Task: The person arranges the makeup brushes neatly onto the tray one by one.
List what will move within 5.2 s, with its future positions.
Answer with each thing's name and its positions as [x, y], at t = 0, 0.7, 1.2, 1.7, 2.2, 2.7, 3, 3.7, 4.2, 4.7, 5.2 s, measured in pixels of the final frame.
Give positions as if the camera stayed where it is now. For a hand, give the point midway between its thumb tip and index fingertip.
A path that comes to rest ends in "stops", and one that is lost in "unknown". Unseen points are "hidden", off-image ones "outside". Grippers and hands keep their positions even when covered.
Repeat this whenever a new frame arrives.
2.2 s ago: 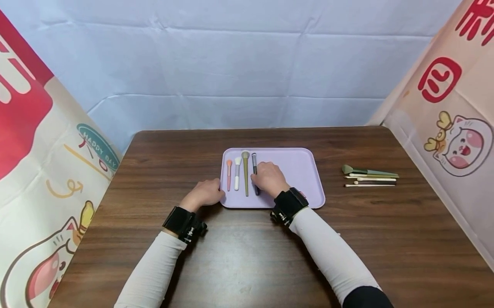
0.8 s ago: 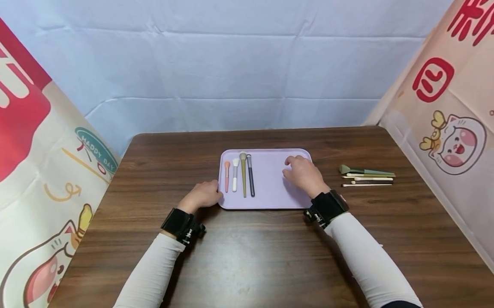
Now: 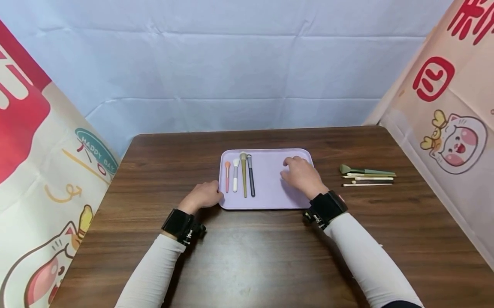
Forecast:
right hand: [289, 169] [317, 169] [335, 172] [354, 175] [368, 180] [375, 185] [374, 187] [373, 185] [372, 188] [373, 188] [370, 184]

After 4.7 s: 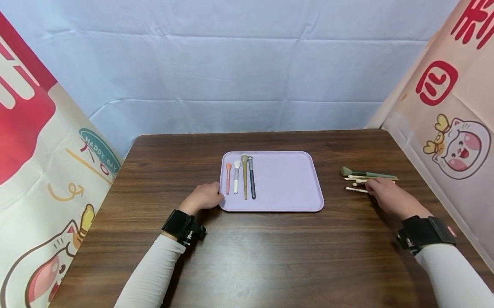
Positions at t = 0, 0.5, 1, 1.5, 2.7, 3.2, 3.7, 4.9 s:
thin white makeup brush with dark tip: [370, 192] [364, 184] [358, 183] [345, 179] [309, 175] [292, 174] [280, 173] [264, 174]
right hand: [375, 191] [371, 187] [364, 185] [352, 181] [316, 175] [301, 174] [291, 176] [273, 175]

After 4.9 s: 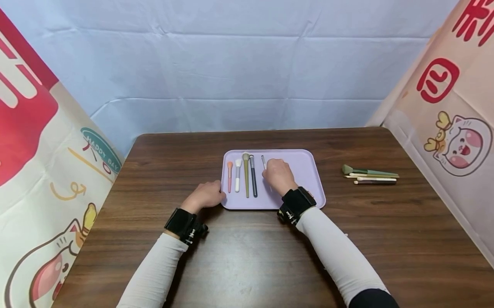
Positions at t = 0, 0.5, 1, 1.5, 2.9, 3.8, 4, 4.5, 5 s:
right hand: [275, 173] [272, 175] [271, 176] [270, 176] [273, 176] [287, 165] [292, 164] [304, 165] [319, 166]

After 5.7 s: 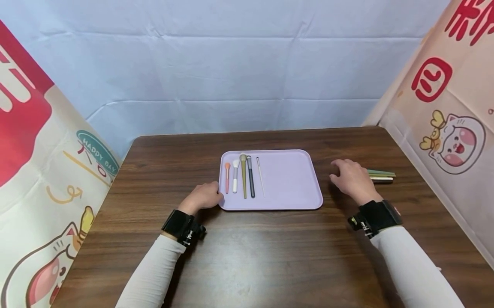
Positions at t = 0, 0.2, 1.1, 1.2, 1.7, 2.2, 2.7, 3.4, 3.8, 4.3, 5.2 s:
black makeup brush with cream tip: [377, 181] [377, 181] [377, 181] [377, 181] [377, 181] [371, 180] [371, 183] [370, 181] [365, 179] [356, 177] [336, 174]
right hand: [338, 170] [345, 171] [373, 178] [375, 179] [378, 181] [378, 183] [380, 184] [380, 183] [374, 180] [366, 179] [344, 175]

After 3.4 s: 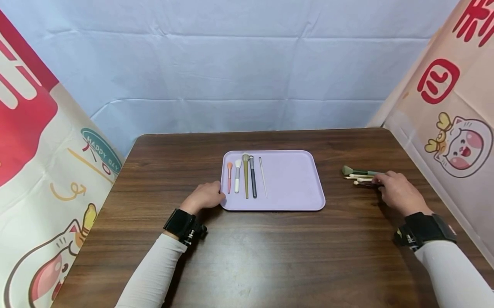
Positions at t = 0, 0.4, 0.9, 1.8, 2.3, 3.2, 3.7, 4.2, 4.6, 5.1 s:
black makeup brush with cream tip: [374, 184] [369, 182] [360, 180] [340, 176] [331, 174] [307, 168] [293, 168] [284, 169] [275, 170] [272, 171]
right hand: [383, 185] [378, 183] [369, 181] [347, 177] [337, 174] [314, 169] [303, 173] [293, 175] [285, 177] [282, 178]

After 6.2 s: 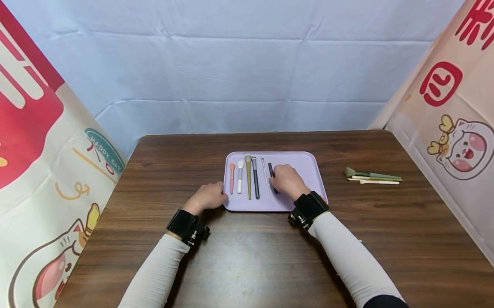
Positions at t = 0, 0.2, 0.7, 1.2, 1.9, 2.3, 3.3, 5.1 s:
right hand: [281, 181] [280, 181] [281, 181] [282, 180] [297, 173] [307, 172] [326, 174] [371, 183]

